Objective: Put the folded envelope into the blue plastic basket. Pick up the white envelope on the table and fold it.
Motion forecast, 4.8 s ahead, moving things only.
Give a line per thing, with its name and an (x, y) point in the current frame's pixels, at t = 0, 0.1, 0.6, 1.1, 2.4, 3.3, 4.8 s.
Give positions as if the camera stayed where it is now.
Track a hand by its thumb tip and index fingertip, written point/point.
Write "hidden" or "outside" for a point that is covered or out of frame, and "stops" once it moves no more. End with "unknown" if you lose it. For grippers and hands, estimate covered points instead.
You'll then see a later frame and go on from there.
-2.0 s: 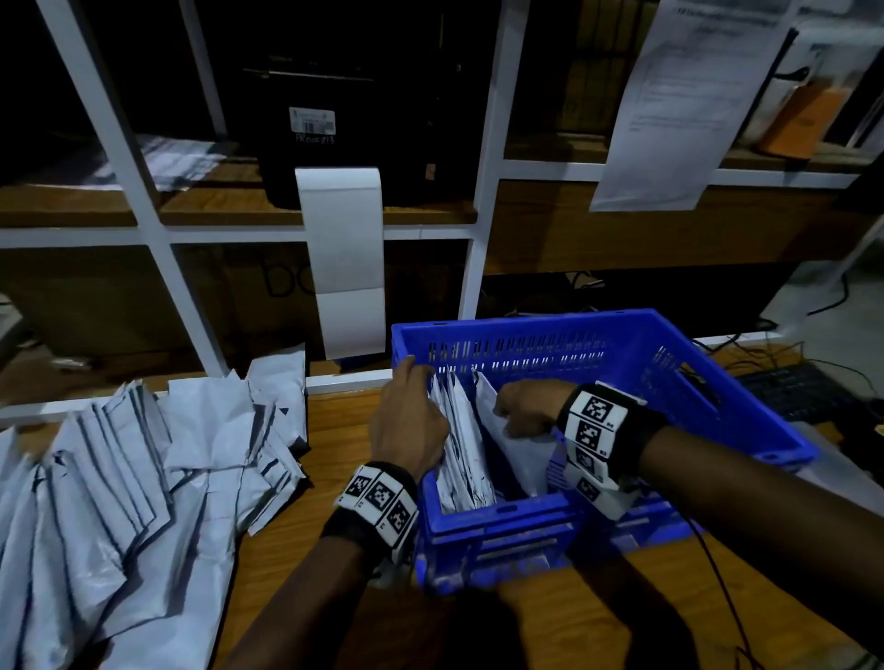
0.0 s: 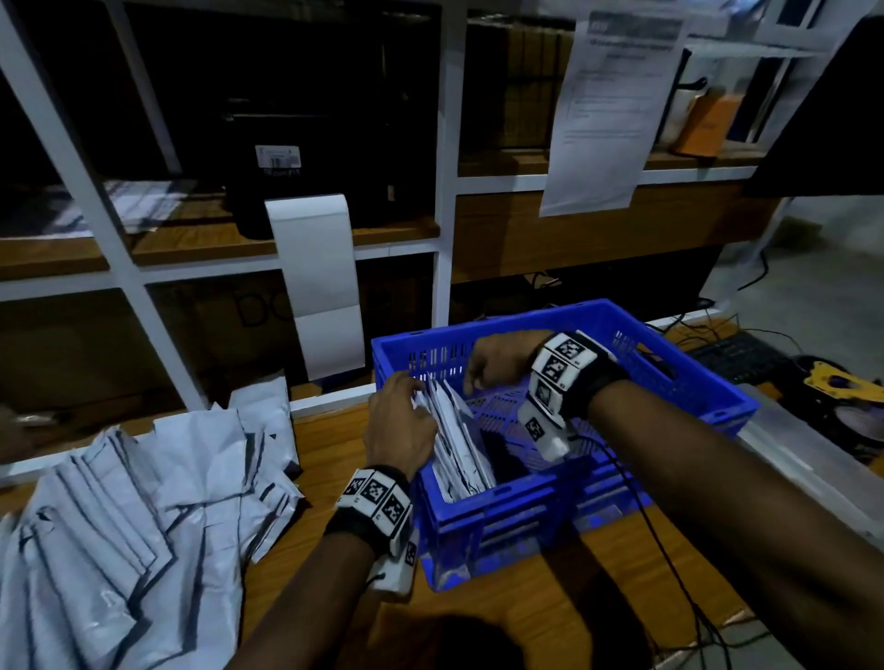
white plastic envelope: (168, 590) (168, 590) (168, 590) (168, 590) (179, 625) outside outside
left hand: (419, 409)/(425, 389) (421, 407)/(425, 386) (305, 530)/(296, 501) (126, 660)/(107, 621) outside/(96, 641) outside/(323, 653) outside/(356, 653)
right hand: (478, 386)/(471, 389) (467, 377)/(464, 387) (403, 411)/(387, 415) (270, 540)/(266, 555) (224, 614)/(265, 626) (422, 663)/outside outside/(398, 633)

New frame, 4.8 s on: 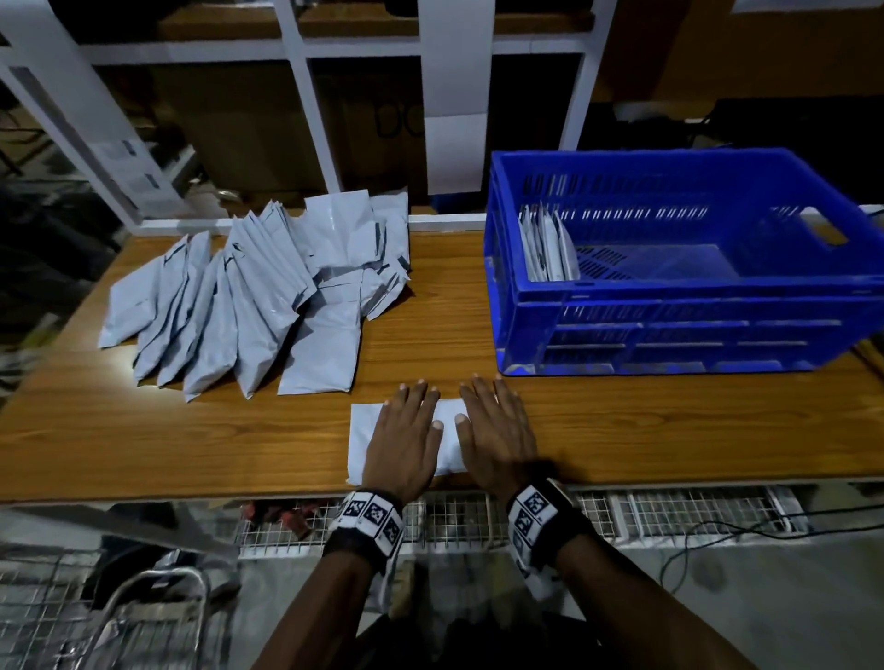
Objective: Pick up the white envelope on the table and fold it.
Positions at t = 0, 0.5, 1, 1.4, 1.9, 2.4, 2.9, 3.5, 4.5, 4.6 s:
white plastic envelope: (431, 441) (436, 437) (434, 437) (433, 436) (445, 445) (441, 400) (434, 424) (434, 428) (434, 420) (433, 420)
left hand: (436, 421)/(433, 391) (434, 417)/(433, 393) (427, 419)/(428, 388) (380, 423)/(381, 388) (427, 431)/(412, 392) (411, 413)/(401, 398) (428, 421)/(417, 414) (440, 416)/(445, 384) (451, 424)/(452, 395) (451, 427)/(453, 396)
right hand: (464, 414)/(466, 390) (461, 415)/(467, 390) (454, 421)/(458, 393) (483, 417)/(487, 383) (459, 447)/(474, 399) (486, 412)/(474, 398) (468, 442)/(472, 429) (468, 412)/(474, 381) (474, 426)/(479, 389) (475, 426)/(481, 389)

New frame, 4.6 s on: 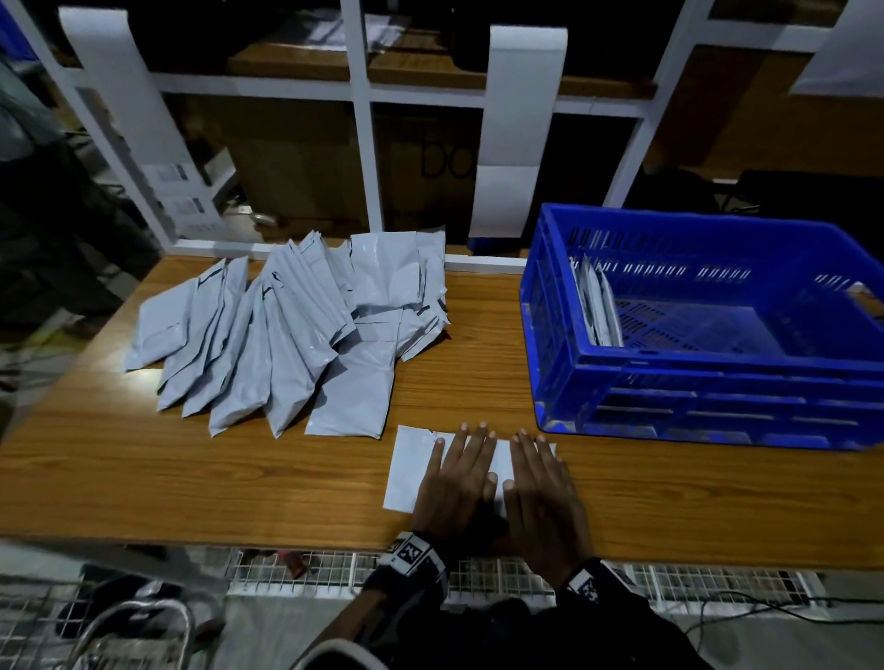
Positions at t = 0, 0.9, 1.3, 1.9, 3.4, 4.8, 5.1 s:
white plastic envelope: (470, 474) (472, 476) (471, 475) (463, 475) (475, 472) (488, 499) (490, 467)
left hand: (489, 484)/(490, 449) (437, 478)/(433, 440) (436, 479)/(432, 449) (425, 477)/(428, 445) (440, 463)/(440, 424) (467, 487)/(470, 430) (456, 469)/(457, 441)
right hand: (515, 485)/(521, 444) (480, 475)/(490, 436) (483, 474)/(492, 439) (481, 472)/(498, 437) (514, 472)/(516, 432) (507, 513)/(525, 494) (512, 491)/(524, 467)

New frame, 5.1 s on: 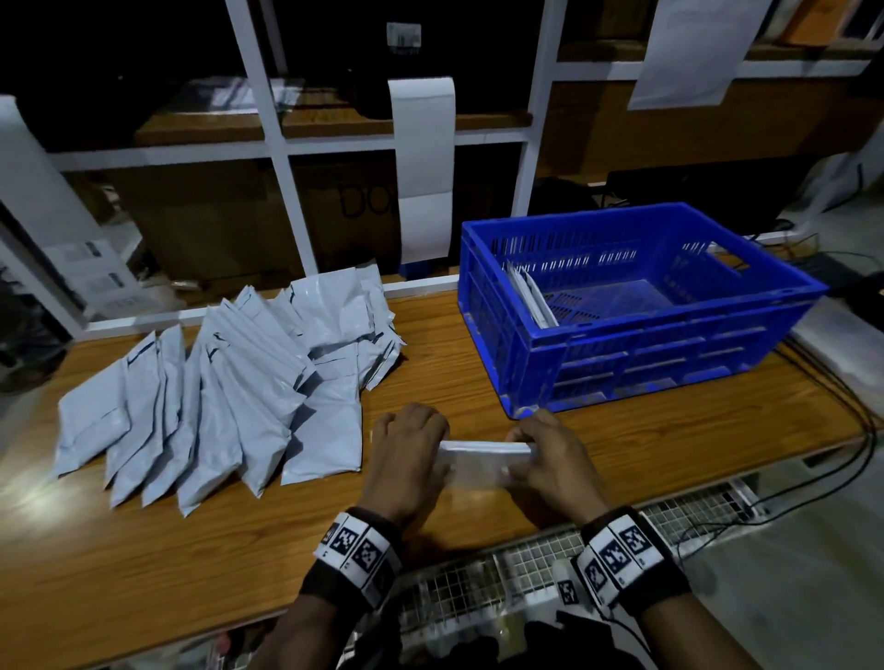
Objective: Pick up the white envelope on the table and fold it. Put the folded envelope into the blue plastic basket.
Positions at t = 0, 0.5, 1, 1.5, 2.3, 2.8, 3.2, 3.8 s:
white plastic envelope: (479, 460) (498, 480) (624, 420) (681, 258) (590, 223) (581, 270) (566, 292) (553, 296)
left hand: (450, 471)/(445, 444) (466, 481)/(458, 478) (557, 418)/(584, 399) (602, 286)/(582, 232) (518, 268)/(513, 265) (508, 272)/(492, 243) stops
right hand: (504, 476)/(509, 451) (542, 488)/(537, 471) (660, 441)/(653, 416) (741, 281)/(745, 257) (628, 242)/(631, 243) (597, 273)/(609, 267) (572, 298)/(584, 294) (559, 283)/(566, 285)

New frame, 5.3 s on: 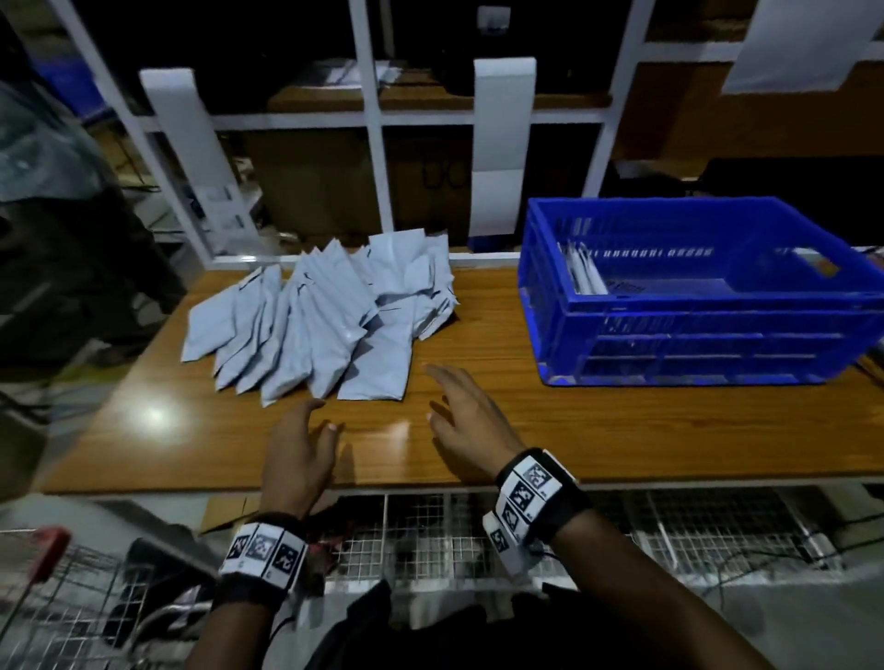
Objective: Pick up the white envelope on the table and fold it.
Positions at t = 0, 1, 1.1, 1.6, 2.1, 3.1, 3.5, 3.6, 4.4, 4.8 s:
white envelope with black strip: (327, 343) (345, 349) (351, 349) (421, 413) (475, 441) (472, 446) (476, 460) (477, 460) (471, 442) (475, 448)
left hand: (330, 428)/(321, 405) (302, 418)/(307, 405) (304, 414)/(310, 402) (338, 395)/(314, 365) (437, 462)/(453, 419) (499, 429)/(496, 400) (496, 432)/(493, 403) (496, 434)/(493, 405) (470, 428)/(460, 401) (469, 429)/(461, 399)
right hand: (431, 412)/(425, 364) (348, 345)/(338, 339) (355, 346)/(344, 339) (477, 405)/(459, 398) (555, 433)/(542, 425) (525, 417)/(519, 400) (519, 426)/(521, 399) (518, 425)/(520, 398) (492, 428)/(495, 405) (494, 429)/(497, 397)

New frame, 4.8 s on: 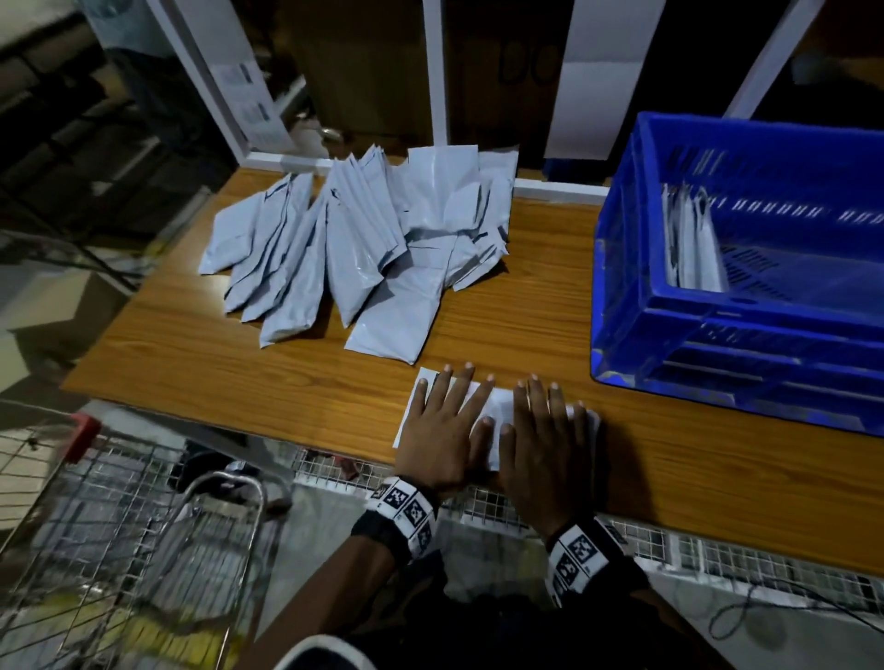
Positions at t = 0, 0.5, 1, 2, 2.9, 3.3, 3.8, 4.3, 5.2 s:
white envelope with black strip: (497, 423) (496, 421) (497, 427) (506, 428) (494, 424) (501, 426) (512, 371) (502, 414) (510, 417)
left hand: (484, 418)/(484, 378) (483, 416)/(484, 376) (532, 422)/(535, 387) (475, 408)/(485, 374) (486, 413)/(494, 393) (469, 403)/(473, 391) (461, 377)/(468, 361) (491, 420)/(472, 415) (471, 383)/(478, 374)
right hand: (513, 427)/(528, 387) (512, 424)/(526, 385) (544, 427)/(553, 394) (546, 426)/(556, 395) (531, 416)/(535, 396) (535, 415)/(555, 395) (570, 389)/(559, 370) (567, 469)/(540, 447) (569, 422)/(601, 393)

